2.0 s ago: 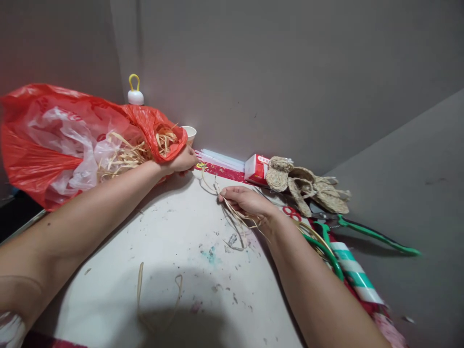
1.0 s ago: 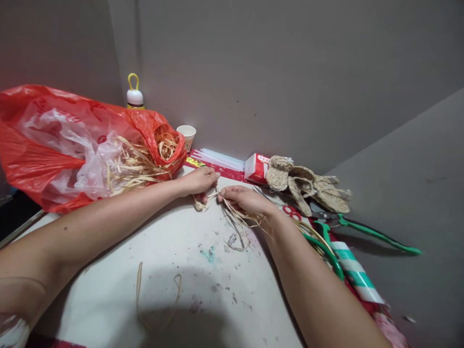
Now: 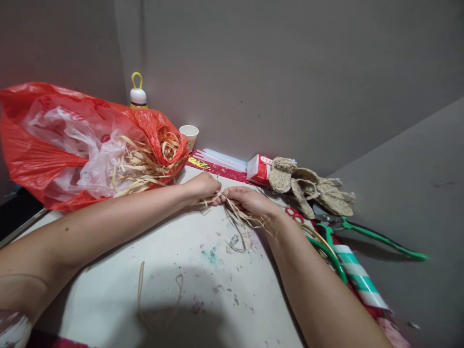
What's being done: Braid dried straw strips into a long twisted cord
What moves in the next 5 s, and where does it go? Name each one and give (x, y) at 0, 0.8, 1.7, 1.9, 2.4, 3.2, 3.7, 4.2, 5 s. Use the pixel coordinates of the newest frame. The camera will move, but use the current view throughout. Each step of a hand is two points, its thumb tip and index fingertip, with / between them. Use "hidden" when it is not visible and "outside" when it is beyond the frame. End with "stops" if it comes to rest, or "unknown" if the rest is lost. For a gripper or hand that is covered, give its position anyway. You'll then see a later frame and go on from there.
left hand: (221, 191)/(224, 195) (221, 193)/(219, 198) (220, 195)/(219, 197) (219, 194)/(217, 197) (220, 191)/(217, 193) (218, 189)/(217, 192) (218, 190)/(216, 193) (212, 191)/(216, 197) (221, 202)/(225, 198)
right hand: (222, 194)/(222, 201) (221, 196)/(222, 204) (228, 196)/(227, 204) (224, 197)/(224, 206) (212, 207)/(211, 211) (216, 184)/(216, 190) (217, 187)/(218, 197) (219, 190)/(222, 196) (218, 193)/(230, 199)

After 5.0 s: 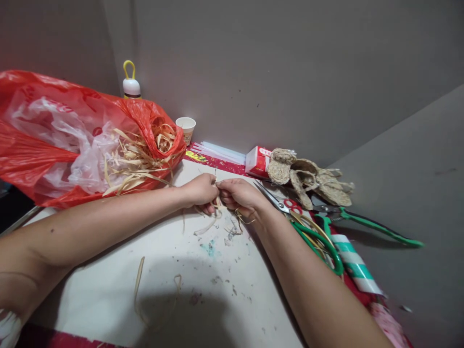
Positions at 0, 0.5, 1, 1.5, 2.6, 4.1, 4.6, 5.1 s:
bundle of dried straw strips: (218, 198) (219, 196) (219, 193) (218, 192) (213, 189) (216, 186) (214, 188) (223, 194)
left hand: (219, 195)/(223, 191) (218, 189)/(217, 186) (219, 188)/(213, 191) (217, 188)/(212, 191) (215, 189)/(212, 190) (218, 185)/(217, 188) (209, 185)/(210, 189) (218, 195)/(219, 197)
right hand: (216, 186)/(228, 192) (215, 187)/(227, 190) (216, 187)/(226, 192) (218, 191)/(222, 196) (215, 195)/(211, 202) (217, 185)/(222, 193) (217, 190)/(216, 194) (217, 187)/(230, 190)

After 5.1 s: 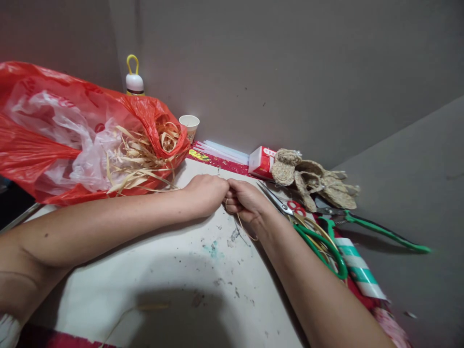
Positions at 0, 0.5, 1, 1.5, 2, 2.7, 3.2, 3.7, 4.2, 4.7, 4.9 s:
bundle of dried straw strips: (226, 194) (234, 199) (225, 195) (222, 195) (220, 192) (213, 193) (217, 187) (218, 185) (219, 189) (222, 195) (226, 204)
left hand: (221, 195)/(222, 197) (228, 187)/(223, 194) (220, 188)/(223, 195) (219, 190)/(219, 196) (219, 191)/(219, 194) (218, 190)/(217, 191) (221, 186)/(219, 188) (220, 186)/(218, 188) (219, 188)/(216, 191) (218, 189)/(215, 195) (222, 195)/(219, 197)
right hand: (220, 187)/(234, 190) (224, 184)/(228, 189) (222, 189)/(224, 196) (223, 195)/(221, 201) (225, 194)/(225, 202) (210, 205)/(211, 213) (223, 186)/(227, 203) (219, 185)/(226, 192) (221, 190)/(231, 197) (220, 190)/(228, 194) (219, 188)/(233, 192)

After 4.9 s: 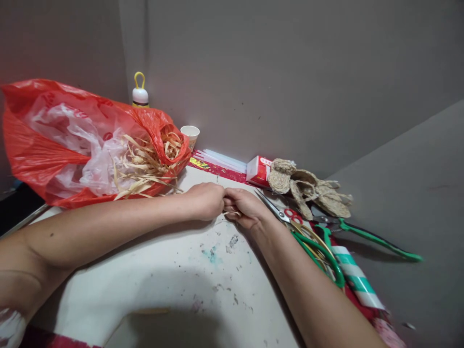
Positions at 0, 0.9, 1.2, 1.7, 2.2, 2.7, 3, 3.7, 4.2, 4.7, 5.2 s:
bundle of dried straw strips: (225, 210) (223, 213) (222, 201) (221, 201) (221, 202) (217, 199) (216, 198) (219, 197) (220, 201) (218, 198) (219, 196)
left hand: (221, 202)/(219, 203) (243, 175)/(242, 186) (223, 192)/(222, 198) (219, 194)/(219, 201) (221, 198)/(219, 205) (219, 197)/(216, 198) (221, 196)/(218, 196) (222, 194)/(220, 196) (222, 195)/(220, 199) (218, 197)/(220, 203) (219, 197)/(219, 203)
right hand: (219, 194)/(232, 199) (223, 189)/(228, 195) (221, 191)/(226, 196) (220, 195)/(221, 203) (219, 203)/(218, 207) (221, 202)/(223, 210) (207, 214)/(211, 222) (219, 191)/(221, 201) (235, 190)/(232, 197) (223, 191)/(214, 189) (223, 190)/(220, 189)

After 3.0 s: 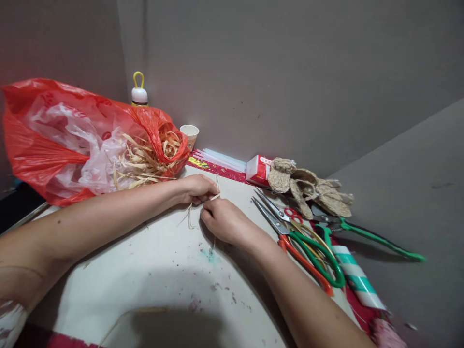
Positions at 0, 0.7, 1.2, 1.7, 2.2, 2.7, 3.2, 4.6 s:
right hand: (206, 214)/(210, 221) (218, 191)/(220, 200) (234, 189)/(231, 196) (222, 190)/(214, 188) (222, 189)/(219, 188) (239, 171)/(243, 175) (224, 179)/(223, 183) (216, 196)/(219, 202)

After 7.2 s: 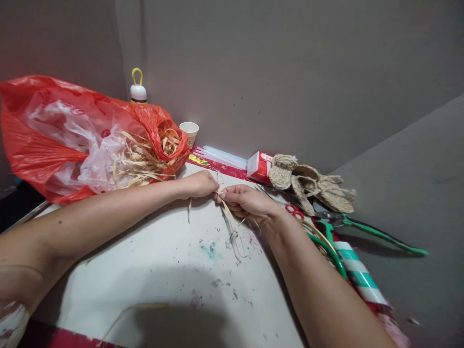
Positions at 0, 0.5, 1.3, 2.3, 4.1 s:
bundle of dried straw strips: (220, 198) (218, 200) (214, 196) (218, 189) (222, 215)
left hand: (217, 190)/(218, 199) (220, 197)/(215, 200) (217, 196)/(215, 196) (220, 192)/(221, 196) (235, 204)/(231, 208)
right hand: (218, 196)/(222, 202) (217, 200)/(220, 206) (210, 211)/(209, 218) (217, 185)/(221, 196) unknown

